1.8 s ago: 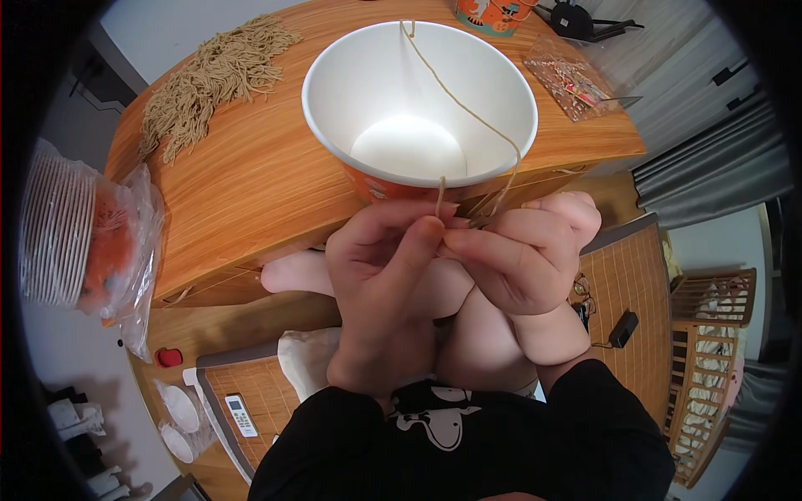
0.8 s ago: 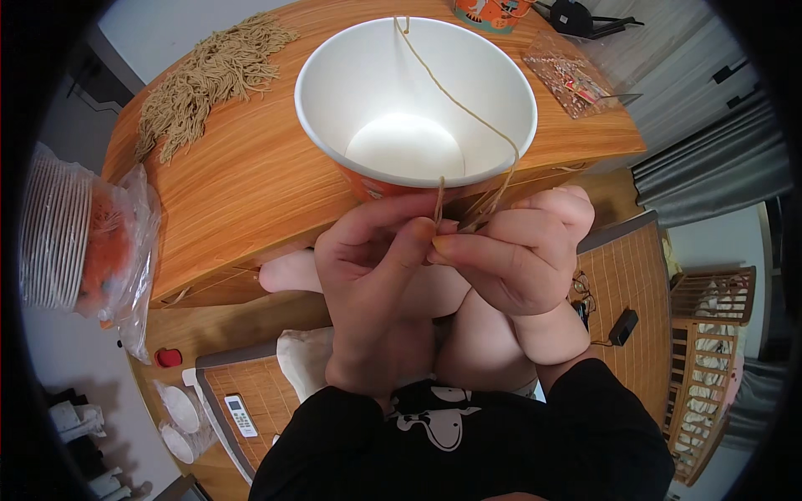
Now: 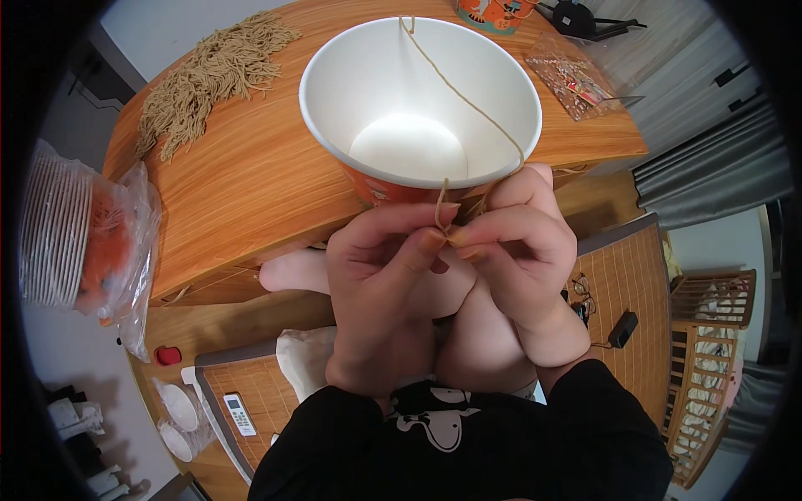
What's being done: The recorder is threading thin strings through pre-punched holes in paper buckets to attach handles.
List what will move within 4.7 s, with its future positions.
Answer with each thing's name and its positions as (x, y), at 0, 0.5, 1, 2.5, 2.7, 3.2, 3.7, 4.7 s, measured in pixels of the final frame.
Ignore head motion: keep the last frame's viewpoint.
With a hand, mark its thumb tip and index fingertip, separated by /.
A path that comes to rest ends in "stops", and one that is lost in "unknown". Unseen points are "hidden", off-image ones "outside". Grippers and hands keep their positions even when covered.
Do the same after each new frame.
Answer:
orange paper bucket: (420, 109) (416, 109) (407, 111) (388, 102) (390, 101) (389, 104) (395, 106) (395, 101)
tan string: (486, 118) (469, 121) (453, 121) (415, 116) (417, 115) (417, 119) stops
left hand: (432, 238)/(433, 206) (419, 222)/(411, 201) (394, 220)/(400, 199) (398, 209)/(380, 198) (401, 214)/(386, 205) (399, 216)/(374, 204) (396, 212)/(383, 206) (391, 209)/(382, 206)
right hand: (441, 260)/(450, 237) (445, 232)/(446, 225) (429, 243)/(429, 235) (432, 203)/(422, 208) (432, 196)/(423, 195) (418, 212)/(422, 197) (419, 216)/(413, 202) (414, 211)/(443, 227)

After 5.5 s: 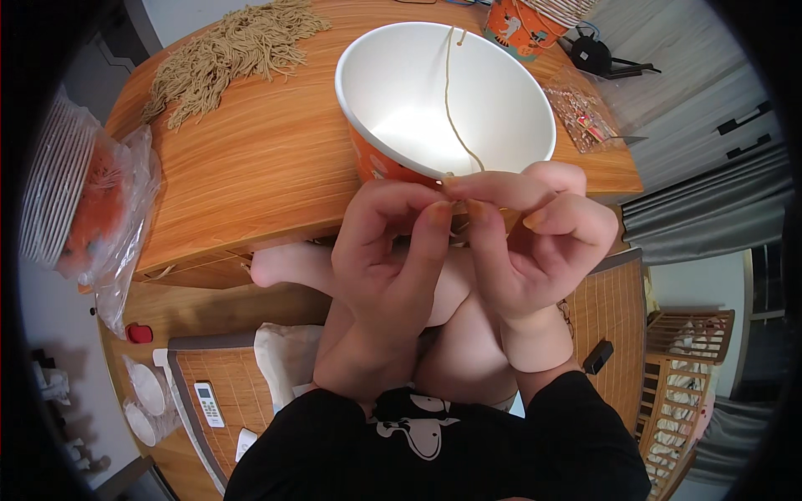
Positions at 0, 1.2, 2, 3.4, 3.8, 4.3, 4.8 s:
orange paper bucket: (444, 106) (447, 107) (442, 100) (441, 145) hidden outside outside
tan string: (457, 134) (449, 135) (457, 128) (524, 85) (570, 9) outside hidden
left hand: (440, 212)/(432, 201) (458, 204)/(464, 176) (461, 197)/(476, 179) (434, 236)/(450, 225) unknown
right hand: (461, 205)/(497, 241) (469, 252)/(497, 280) (490, 204)/(503, 213) (525, 157)/(525, 134) (475, 150)/(492, 126) stops

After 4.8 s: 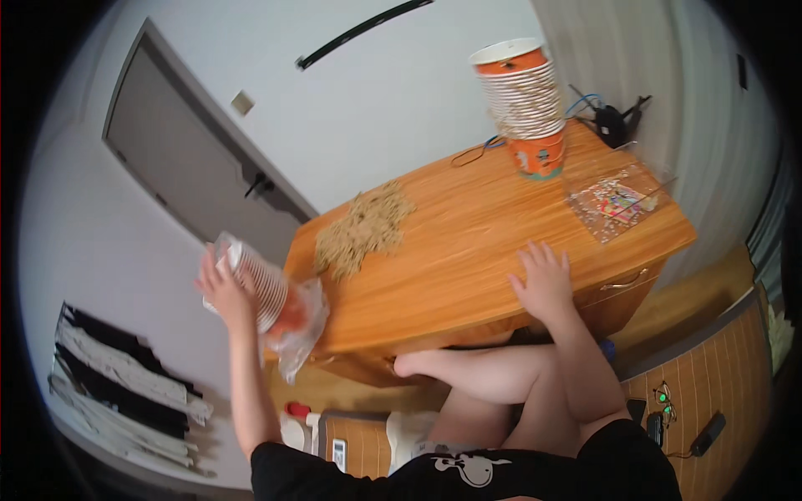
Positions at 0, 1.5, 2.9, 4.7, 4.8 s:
orange paper bucket: (226, 273) (175, 275) (419, 280) (406, 269) (407, 269)
tan string: hidden hidden (460, 326) (465, 310) (460, 309)
left hand: (252, 265)/(237, 245) (195, 316)/(189, 316) (453, 367)/(500, 347) (436, 298)/(438, 304) (436, 298)/(438, 303)
right hand: (513, 277)/(524, 251) (410, 217)/(415, 218) (474, 371)/(466, 361) (442, 270)/(438, 266) (443, 270)/(439, 266)

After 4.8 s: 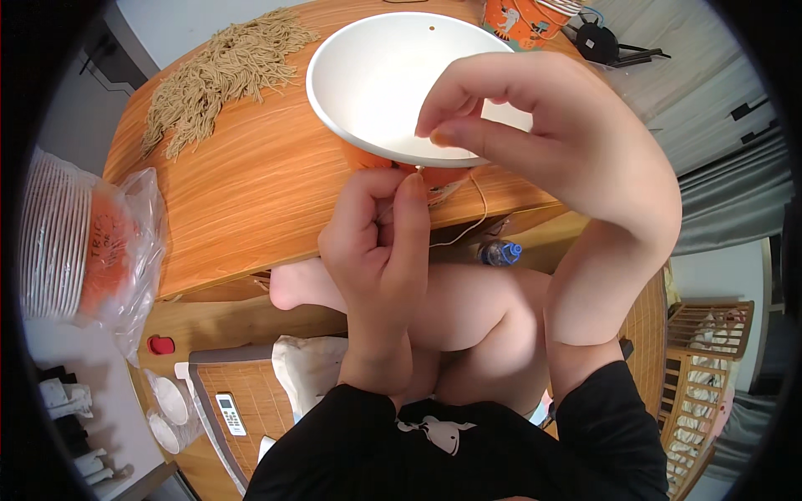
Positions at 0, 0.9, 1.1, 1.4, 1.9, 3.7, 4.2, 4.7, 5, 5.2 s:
orange paper bucket: (411, 96) (447, 101) (446, 108) (444, 111) (437, 117) (437, 117) (431, 119) (427, 123) (411, 128) (386, 129)
tan string: (484, 213) (467, 239) (437, 242) (424, 174) (456, 215) (444, 255) (441, 214) (446, 198) (430, 196) (430, 226)
left hand: (411, 181)/(413, 193) (388, 203)/(429, 191) (416, 209)/(439, 193) (412, 207)/(425, 194) (424, 202)/(423, 184) (422, 204)/(431, 190) (412, 201)/(418, 188) (434, 213)/(436, 196) (422, 210)/(415, 194) (411, 210)/(402, 192)
right hand: (457, 123)/(447, 114) (507, 181)/(498, 177) (459, 231)/(456, 225) (443, 231)/(457, 204) (477, 247)/(507, 220) (467, 220)/(477, 200) (459, 222)/(462, 216) (468, 224)/(468, 214) (463, 209)/(459, 196) (456, 197)/(436, 185)

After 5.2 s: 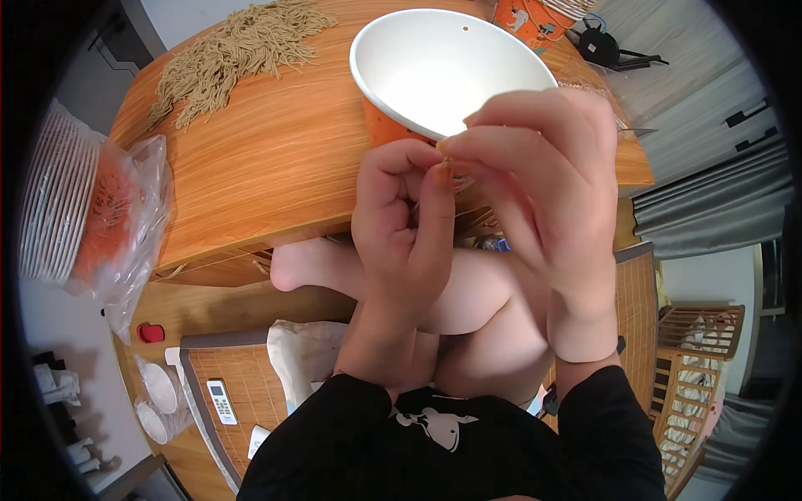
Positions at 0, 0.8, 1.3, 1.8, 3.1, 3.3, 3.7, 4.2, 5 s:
orange paper bucket: (444, 78) (432, 81) (427, 91) (432, 91) (445, 85) stops
tan string: (457, 183) (441, 194) (449, 215) (453, 215) (440, 195) (442, 196) (442, 191) (446, 196) (448, 224)
left hand: (438, 169)/(430, 152) (414, 175)/(405, 160) (404, 168)/(419, 153) (407, 171)/(418, 153) (413, 177)/(407, 165) (413, 180)/(415, 170) (412, 180)/(416, 169) (408, 180)/(397, 165) (398, 159)/(418, 154)
right hand: (482, 158)/(469, 141) (464, 164)/(446, 143) (453, 153)/(444, 133) (461, 157)/(456, 147) (464, 163)/(505, 178) (464, 159)/(504, 183) (460, 158)/(492, 164) (462, 156)/(492, 175) (459, 161)/(491, 166)

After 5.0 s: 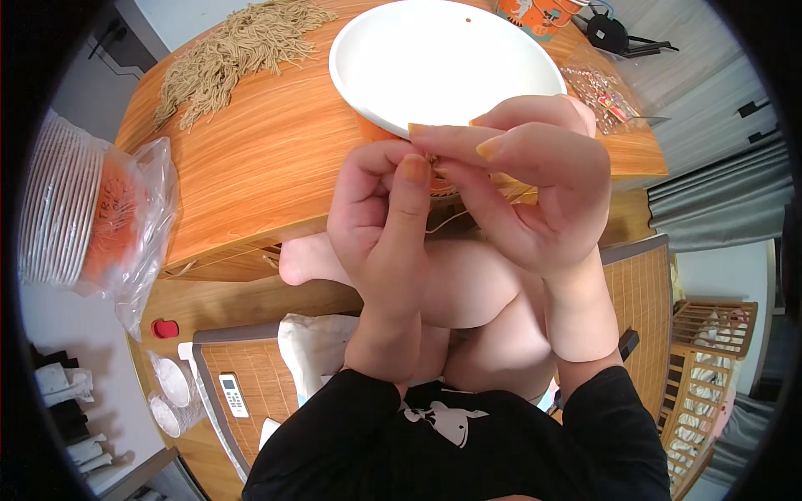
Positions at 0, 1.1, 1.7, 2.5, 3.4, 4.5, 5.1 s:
orange paper bucket: (442, 73) (444, 74) (443, 76) (435, 83) (448, 92) stops
tan string: (446, 219) (446, 172) (449, 163) (449, 197) hidden (488, 296) (488, 296)
left hand: (391, 153)/(414, 146) (414, 170)/(416, 147) (418, 173)/(420, 151) (437, 180)/(440, 151) (423, 212)/(396, 174) (382, 333)/(261, 311) (402, 272)/(315, 253)
right hand: (457, 152)/(488, 156) (464, 158)/(520, 149) (475, 154)/(541, 138) (452, 227)/(428, 237) outside outside outside

